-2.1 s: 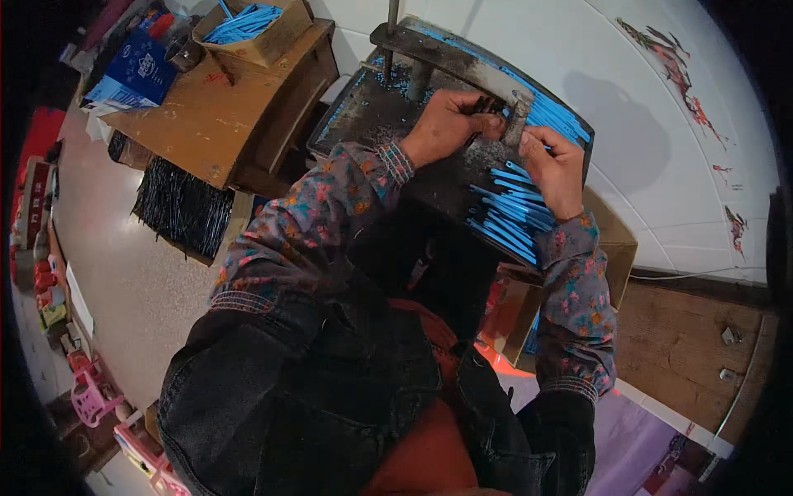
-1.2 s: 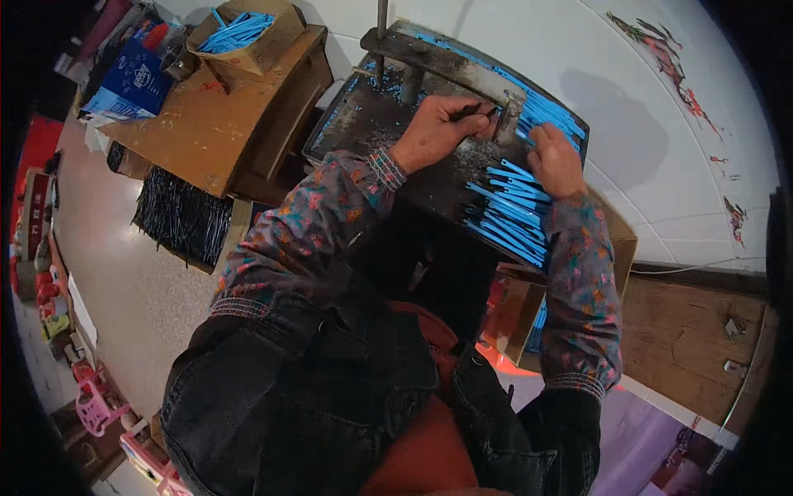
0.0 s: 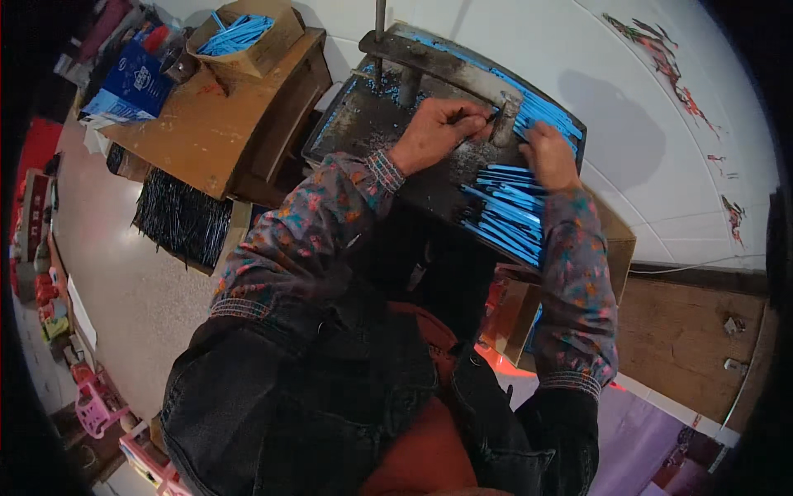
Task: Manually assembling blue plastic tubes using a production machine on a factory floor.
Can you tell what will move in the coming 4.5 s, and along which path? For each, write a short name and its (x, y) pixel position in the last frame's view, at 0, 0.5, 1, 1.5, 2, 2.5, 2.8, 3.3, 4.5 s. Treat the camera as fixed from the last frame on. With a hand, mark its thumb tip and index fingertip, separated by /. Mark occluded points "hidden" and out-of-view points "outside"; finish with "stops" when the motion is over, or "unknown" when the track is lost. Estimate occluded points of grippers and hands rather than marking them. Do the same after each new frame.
small bunch of thin black strips: (468, 117) (464, 109) (467, 112) (464, 113) (293, 55) hidden hidden hidden (473, 108)
single blue plastic tube: hidden hidden hidden hidden (545, 162) (544, 165) (537, 163) (525, 159) hidden
left hand: (479, 127)/(490, 120) (480, 122)/(484, 116) (483, 123)/(483, 124) (476, 120)/(479, 123) (283, 41)/(299, 42) (345, 44)/(349, 51) (443, 102)/(446, 104) (470, 126)/(470, 134) (476, 123)/(481, 127)
right hand: (523, 146)/(523, 142) (515, 151)/(512, 151) (533, 151)/(532, 150) (520, 146)/(521, 144) (554, 178)/(555, 178) (553, 180)/(553, 178) (550, 180)/(552, 175) (539, 173)/(538, 168) (523, 162)/(522, 160)

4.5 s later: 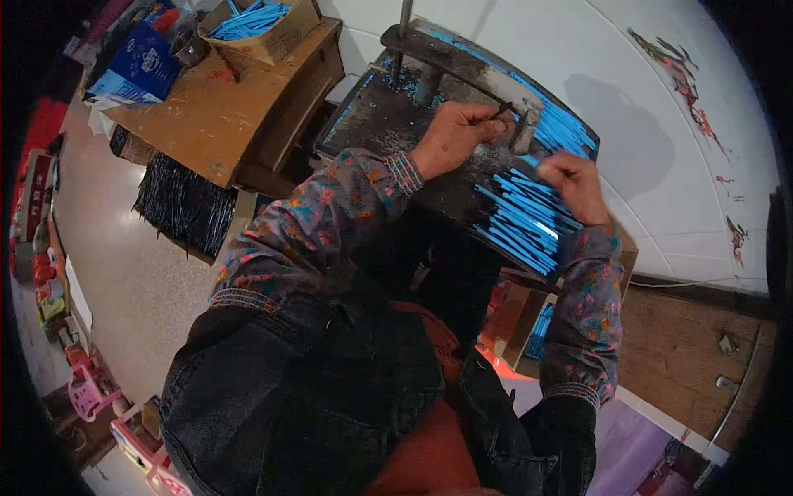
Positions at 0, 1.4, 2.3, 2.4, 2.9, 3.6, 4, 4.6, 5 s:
bundle of blue tubes with black tips: (520, 221) (520, 221) (530, 161) (543, 190) (575, 193) (626, 252) (578, 259) hidden hidden
left hand: (500, 128)/(504, 132) (510, 149)/(512, 130) (510, 167)/(514, 179) (540, 169)/(540, 180) (556, 210)/(563, 159) (500, 266)/(544, 219) (485, 253)/(513, 238) (498, 273)/(537, 236) (332, 213)/(317, 199)
right hand: (541, 171)/(540, 169) (551, 158)/(548, 155) (522, 184)/(533, 155) (523, 182)/(535, 156) (522, 200)/(577, 172) (605, 260)/(617, 258) (564, 267)/(572, 270) (582, 219)/(585, 211) (583, 220)/(592, 201)

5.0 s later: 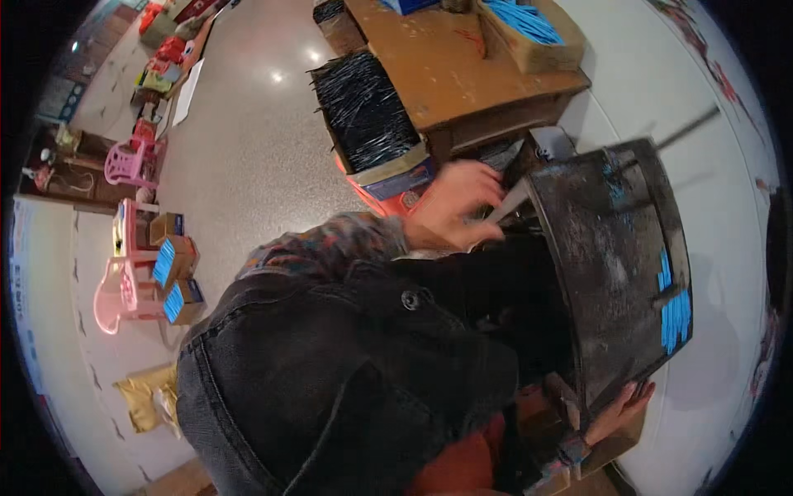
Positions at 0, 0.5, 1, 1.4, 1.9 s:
left hand: (493, 231)/(493, 211) (391, 148)/(379, 125) (394, 148)/(382, 127) (386, 147)/(379, 132) (381, 146)/(379, 132)
right hand: (636, 386)/(650, 378) (628, 375)/(643, 372) (625, 376)/(641, 371) stops

